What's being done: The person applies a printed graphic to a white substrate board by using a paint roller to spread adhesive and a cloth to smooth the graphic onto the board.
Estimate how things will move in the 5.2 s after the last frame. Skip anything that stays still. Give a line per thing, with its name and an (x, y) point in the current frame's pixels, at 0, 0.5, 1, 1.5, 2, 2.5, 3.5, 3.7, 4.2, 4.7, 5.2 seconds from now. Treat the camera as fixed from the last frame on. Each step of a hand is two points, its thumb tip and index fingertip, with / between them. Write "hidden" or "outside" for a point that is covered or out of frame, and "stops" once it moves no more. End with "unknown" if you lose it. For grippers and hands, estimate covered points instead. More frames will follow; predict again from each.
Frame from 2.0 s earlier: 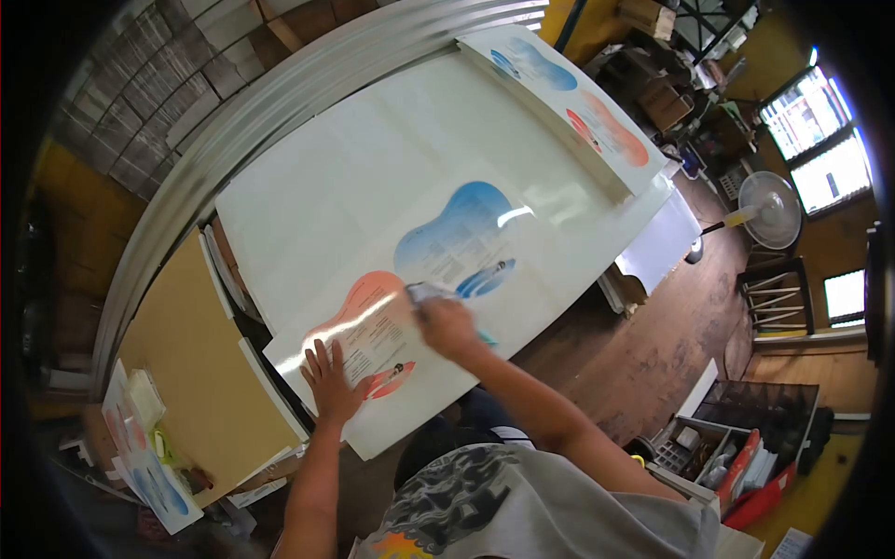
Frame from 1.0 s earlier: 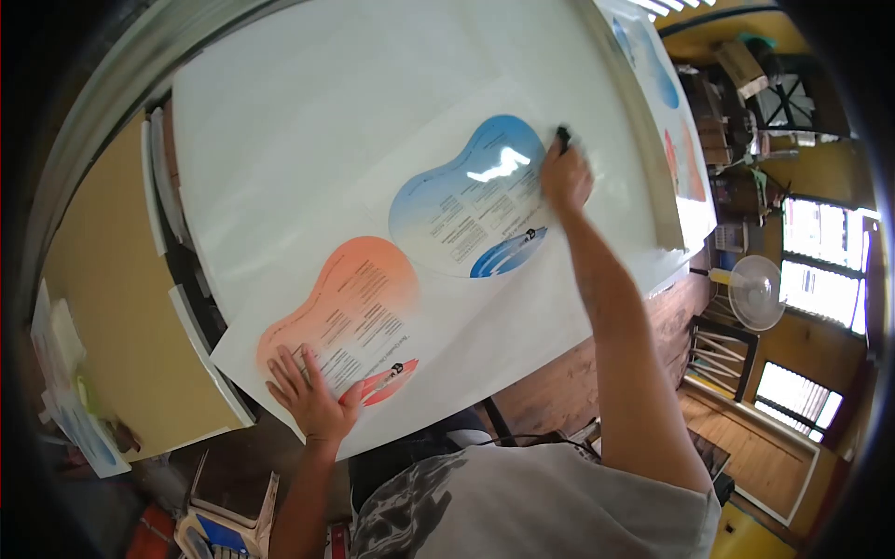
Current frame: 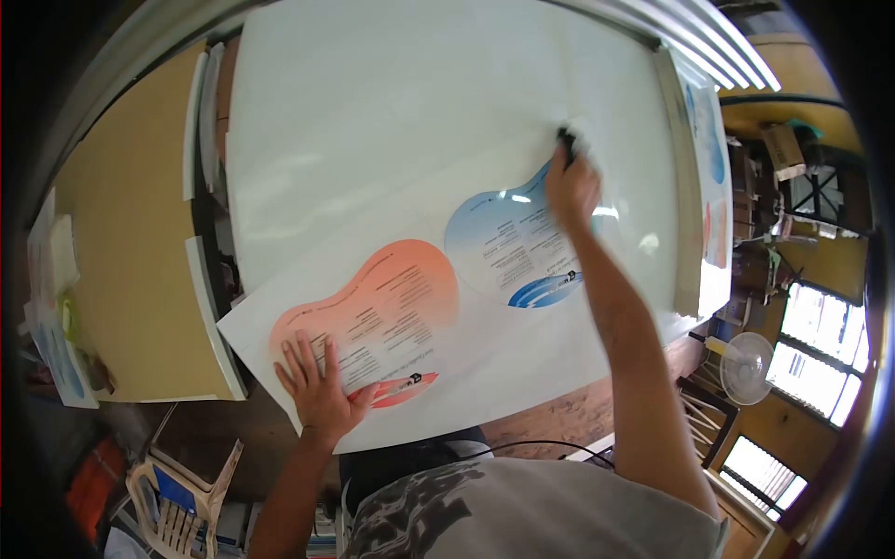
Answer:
printed sheet with orange and blue shapes: (456, 270) (456, 270) (456, 270) (456, 270) (456, 270) (456, 270) (456, 270) (456, 270) (456, 270) (456, 270) (464, 294)
bundled gray, teal and black cloth: (573, 154) (467, 146) (439, 150) (451, 214) (503, 185) (589, 102) (603, 213) (496, 299) (570, 161) (400, 341) (542, 487)
right hand: (559, 149)/(565, 156) (441, 153)/(454, 162) (417, 172)/(431, 173) (441, 248)/(447, 246) (486, 208)/(499, 206) (576, 99)/(586, 106) (591, 205)/(587, 217) (478, 324)/(477, 319) (551, 174)/(557, 177) (379, 378)/(377, 364) (549, 479)/(550, 472)

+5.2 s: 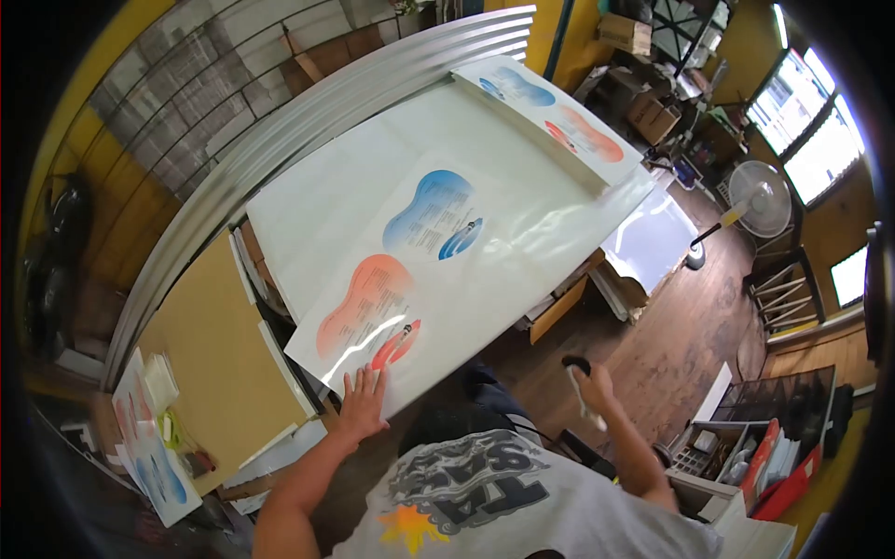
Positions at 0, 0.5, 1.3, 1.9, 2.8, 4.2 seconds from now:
printed sheet with orange and blue shapes: (401, 263) (399, 267) (399, 240) (422, 289) (419, 280) (419, 280)
bundled gray, teal and black cloth: (580, 384) (581, 443) (592, 411) (517, 279) (453, 178) (399, 244)
left hand: (389, 428)/(383, 372) (350, 395)/(365, 370) (285, 326)/(294, 305) (331, 376)/(323, 370) (385, 348)/(367, 323) (385, 348)/(365, 320)
right hand: (575, 368)/(580, 369) (581, 431)/(589, 435) (597, 393)/(600, 396) (509, 268)/(518, 268) (444, 186)/(450, 187) (392, 262)/(396, 257)

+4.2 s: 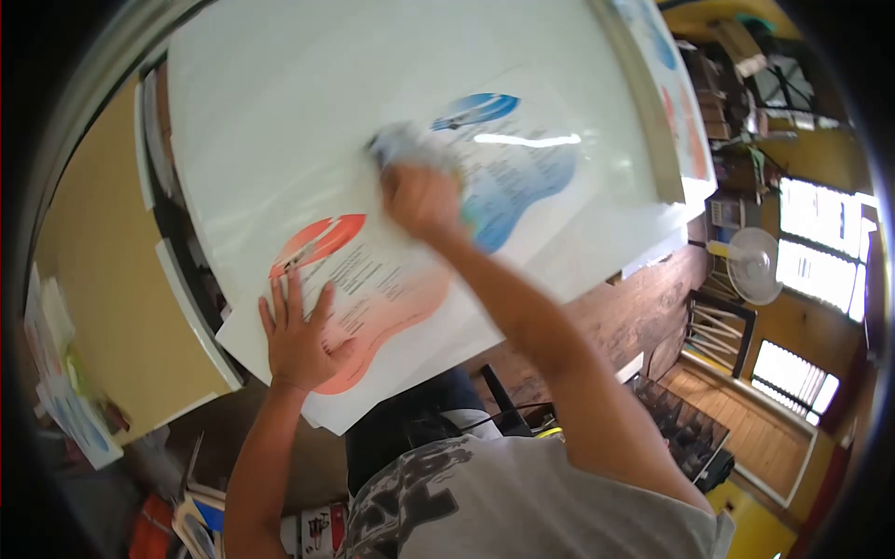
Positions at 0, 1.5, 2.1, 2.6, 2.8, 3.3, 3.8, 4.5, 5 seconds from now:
printed sheet with orange and blue shapes: (445, 249) (445, 249) (445, 249) (445, 249) (445, 249) (445, 249) (400, 258) (429, 233) (438, 248)
bundled gray, teal and black cloth: (413, 157) (530, 52) (534, 145) (541, 74) (550, 151) (499, 93) (471, 208) (562, 388) (648, 289)
left hand: (357, 340)/(328, 284) (356, 335)/(331, 287) (356, 335)/(321, 279) (356, 336)/(321, 281) (357, 338)/(321, 285) (350, 344)/(326, 282) (259, 340)/(202, 340) (221, 321)/(224, 318) (214, 348)/(227, 336)
right hand: (391, 184)/(400, 176) (509, 49)/(518, 64) (516, 155)/(519, 160) (525, 82)/(531, 91) (537, 163)/(545, 166) (480, 99)/(492, 112) (455, 200)/(458, 182) (578, 384)/(578, 378) (668, 293)/(658, 291)

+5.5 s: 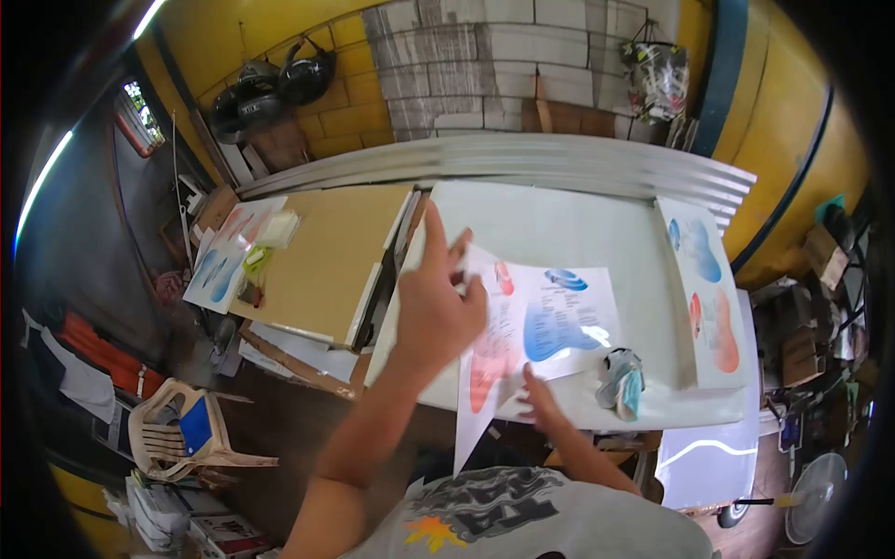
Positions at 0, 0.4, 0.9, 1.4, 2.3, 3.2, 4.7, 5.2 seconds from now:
printed sheet with orange and blue shapes: (520, 324) (561, 354) (545, 400) (559, 341) (478, 325) (500, 355) stops
bundled gray, teal and black cloth: (621, 382) (621, 382) (621, 382) (621, 382) (627, 368) (616, 352) (629, 383) (628, 374)
left hand: (471, 280)/(431, 211) (559, 371)/(536, 291) outside outside (532, 357)/(556, 333) unknown
right hand: (523, 365)/(528, 376) (515, 383)/(498, 384) (579, 386)/(573, 396) (588, 301)/(579, 305) (614, 396)/(630, 372) (610, 366)/(611, 356) (610, 386)/(620, 393) (610, 372)/(619, 380)

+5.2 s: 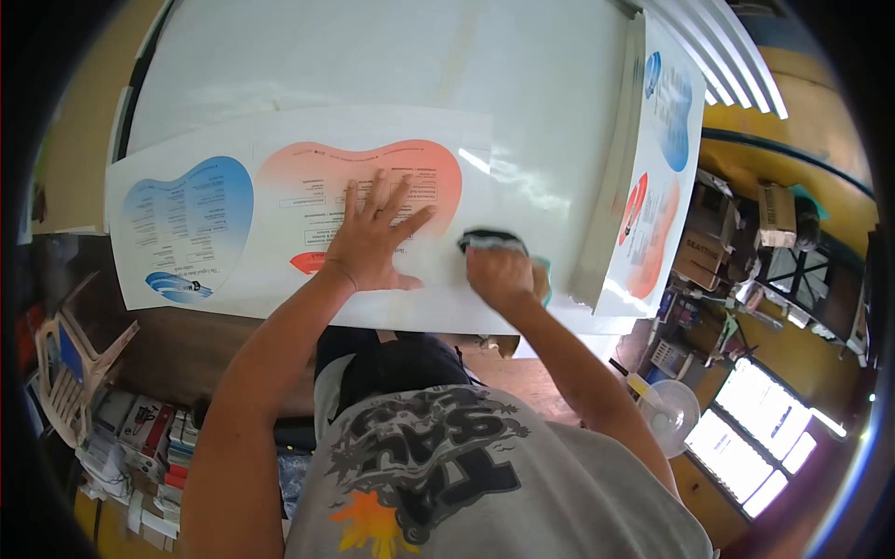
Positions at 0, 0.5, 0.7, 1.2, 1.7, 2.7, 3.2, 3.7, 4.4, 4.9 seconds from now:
printed sheet with orange and blue shapes: (280, 217) (280, 217) (280, 217) (273, 218) (303, 259) (402, 277) (401, 283) (429, 327) (402, 300) (462, 447)
bundled gray, teal and black cloth: (499, 252) (509, 223) (505, 278) (562, 212) stops
left hand: (414, 281)/(434, 209) (414, 281)/(431, 207) (415, 283)/(432, 207) (352, 287)/(364, 287) (362, 349)/(358, 327) (436, 351)/(428, 333) (437, 351)/(426, 333) (448, 388)/(445, 366) (464, 453)/(449, 428) (420, 527)/(411, 506)
right hand: (469, 252)/(482, 264) (479, 215)/(492, 235) (481, 276)/(489, 294) (486, 218)/(517, 194) (509, 350)/(500, 336) (536, 391)/(535, 397) (541, 402)/(535, 403) (570, 489)/(570, 475) (621, 510)/(629, 511) outside

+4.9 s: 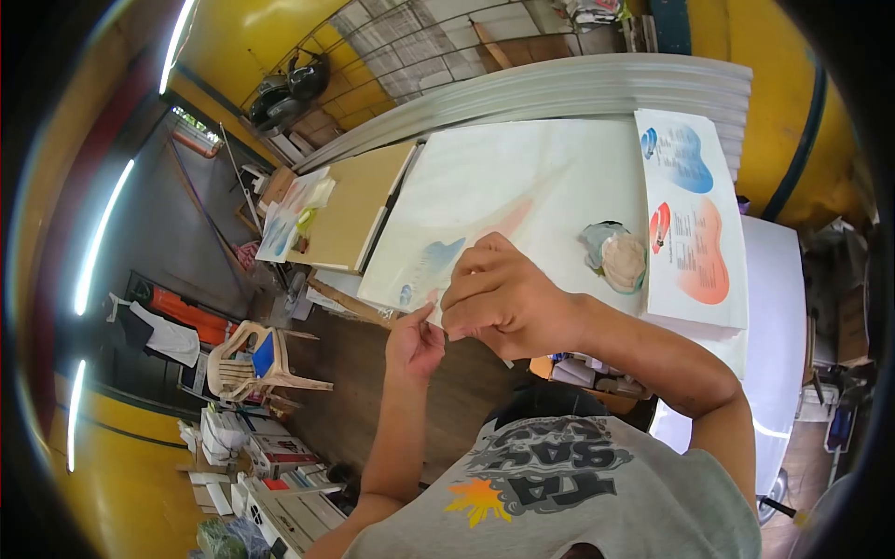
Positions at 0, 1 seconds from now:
printed sheet with orange and blue shapes: (459, 245) (460, 265)
left hand: (425, 305)/(430, 292) (420, 307)/(422, 269)
right hand: (467, 332)/(459, 332) (586, 204)/(604, 177)

